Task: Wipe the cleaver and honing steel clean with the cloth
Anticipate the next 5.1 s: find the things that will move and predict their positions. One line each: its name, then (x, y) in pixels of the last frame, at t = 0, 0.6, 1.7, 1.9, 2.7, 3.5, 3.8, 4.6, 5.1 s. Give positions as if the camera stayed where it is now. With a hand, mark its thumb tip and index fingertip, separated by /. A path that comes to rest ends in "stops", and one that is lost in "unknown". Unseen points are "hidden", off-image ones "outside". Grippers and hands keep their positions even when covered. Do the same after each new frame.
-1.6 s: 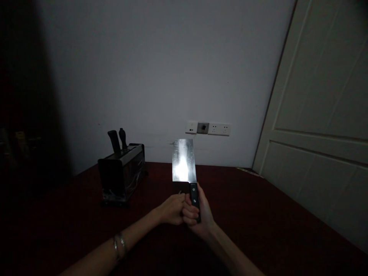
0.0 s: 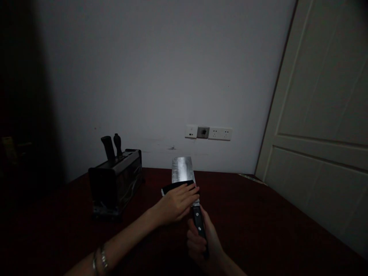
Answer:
steel cleaver with black handle: (186, 185) (187, 185) (191, 187) (190, 185) (188, 193) (195, 186) (192, 191) (188, 193) (188, 193)
black and grey cloth: (178, 189) (191, 193) (199, 184) (202, 191) (194, 164) (197, 176) (194, 173) (189, 162) (183, 158)
left hand: (190, 205)/(200, 195) (195, 196)/(200, 177) (206, 193)/(210, 174) (210, 201)/(217, 184) (201, 173)/(205, 160) (204, 189)/(215, 184) (196, 178)/(209, 172) (186, 168)/(200, 161) (182, 160)/(194, 154)
right hand: (199, 206)/(198, 232) (199, 207)/(199, 235) (202, 207)/(201, 234) (202, 207)/(200, 235) (201, 210)/(199, 241) (207, 207)/(208, 233) (205, 209)/(204, 238) (202, 210)/(202, 242) (202, 210)/(201, 242)

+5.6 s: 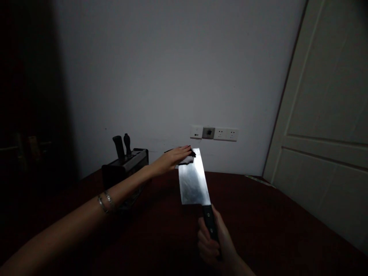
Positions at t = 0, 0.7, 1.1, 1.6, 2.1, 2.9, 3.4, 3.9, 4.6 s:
steel cleaver with black handle: (195, 188) (201, 186) (200, 185) (200, 185) (199, 186) (194, 191) (201, 183) (198, 187) (202, 183)
black and grey cloth: (183, 157) (191, 169) (195, 178) (201, 183) (202, 188) (189, 165) (188, 164) (195, 174) (201, 189)
left hand: (181, 161)/(194, 154) (188, 176)/(204, 169) (191, 183)/(209, 176) (195, 189)/(216, 180) (196, 191)/(215, 182) (183, 171)/(200, 162) (182, 170)/(199, 161) (191, 184)/(209, 175) (193, 198)/(216, 189)
right hand: (209, 207)/(210, 235) (213, 204)/(213, 231) (211, 204)/(212, 232) (212, 206)/(212, 232) (211, 205)/(210, 231) (208, 209)/(209, 236) (214, 201)/(213, 227) stops

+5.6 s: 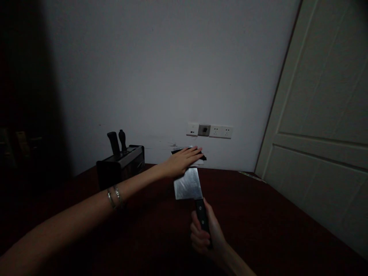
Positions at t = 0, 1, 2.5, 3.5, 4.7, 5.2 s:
steel cleaver with black handle: (189, 185) (197, 177) (192, 177) (188, 174) (196, 176) (195, 178)
black and grey cloth: (191, 157) (187, 168) (198, 186) (172, 162) (195, 188) (196, 188)
left hand: (184, 165)/(204, 156) (177, 176)/(199, 167) (200, 192)/(211, 192) (172, 157)/(173, 149) (192, 195)/(203, 185) (193, 196)/(206, 188)
right hand: (202, 199)/(201, 227) (209, 194)/(208, 220) (205, 200)/(202, 222) (197, 197)/(192, 209) (190, 205)/(196, 212) (191, 206)/(197, 213)

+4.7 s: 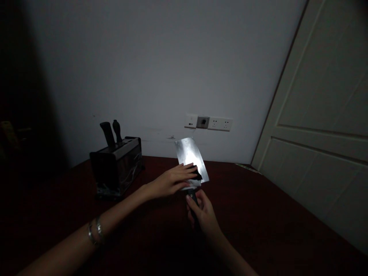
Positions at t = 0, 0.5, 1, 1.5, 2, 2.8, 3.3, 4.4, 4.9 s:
left hand: (188, 185)/(200, 176) (190, 187)/(203, 179) (189, 189)/(202, 179) (188, 189)/(201, 178) (188, 188)/(203, 179) (187, 186)/(203, 179) (189, 185)/(207, 181) (190, 183)/(205, 180) (181, 176)/(200, 175)
right hand: (187, 195)/(193, 202) (187, 196)/(193, 203) (187, 196)/(194, 203) (187, 195)/(194, 202) (189, 195)/(194, 199) (189, 194)/(194, 199) (190, 194)/(193, 196) (189, 191)/(194, 196) (180, 184)/(186, 190)

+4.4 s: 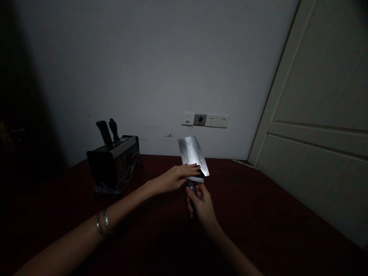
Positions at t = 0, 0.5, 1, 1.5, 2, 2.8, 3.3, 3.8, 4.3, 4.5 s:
steel cleaver with black handle: (193, 163) (187, 159) (178, 158) (174, 160) (176, 160) (190, 160) (184, 159) (178, 165) (172, 164) (166, 162)
black and grey cloth: (195, 174) (187, 170) (180, 166) (179, 168) (181, 171) (167, 165) (167, 199) (162, 201) stops
left hand: (188, 180)/(203, 176) (179, 173)/(198, 171) (174, 171)/(188, 165) (170, 174)/(186, 170) (171, 174)/(188, 172) (156, 175)/(171, 166) (169, 195)/(175, 185) (155, 161)/(164, 150) (168, 188)/(180, 170) (164, 181)/(176, 167)
right hand: (187, 187)/(192, 192) (178, 181)/(184, 186) (169, 178)/(175, 184) (166, 181)/(171, 187) (170, 182)/(174, 187) (184, 177)/(188, 185) (181, 175)/(178, 186) (180, 164)/(174, 174) (171, 160)/(170, 168) (168, 158)/(163, 166)

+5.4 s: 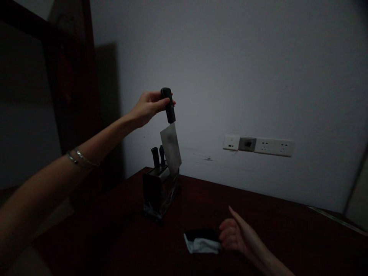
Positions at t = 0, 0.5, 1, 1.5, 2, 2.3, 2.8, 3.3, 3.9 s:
steel cleaver with black handle: (171, 140) (164, 139) (163, 142) (162, 143) (162, 144) (163, 145) (162, 151) (163, 156) (165, 155)
left hand: (170, 101)/(173, 97) (167, 105)/(170, 105) (165, 111)/(168, 112) (165, 114)/(167, 115) (165, 115)/(167, 115) (166, 116)/(168, 117) (166, 124)/(168, 123) (165, 136)/(168, 134) (163, 151)/(167, 146)
right hand: (228, 207)/(222, 229) (228, 219)/(222, 232) (230, 222)/(224, 232) stops

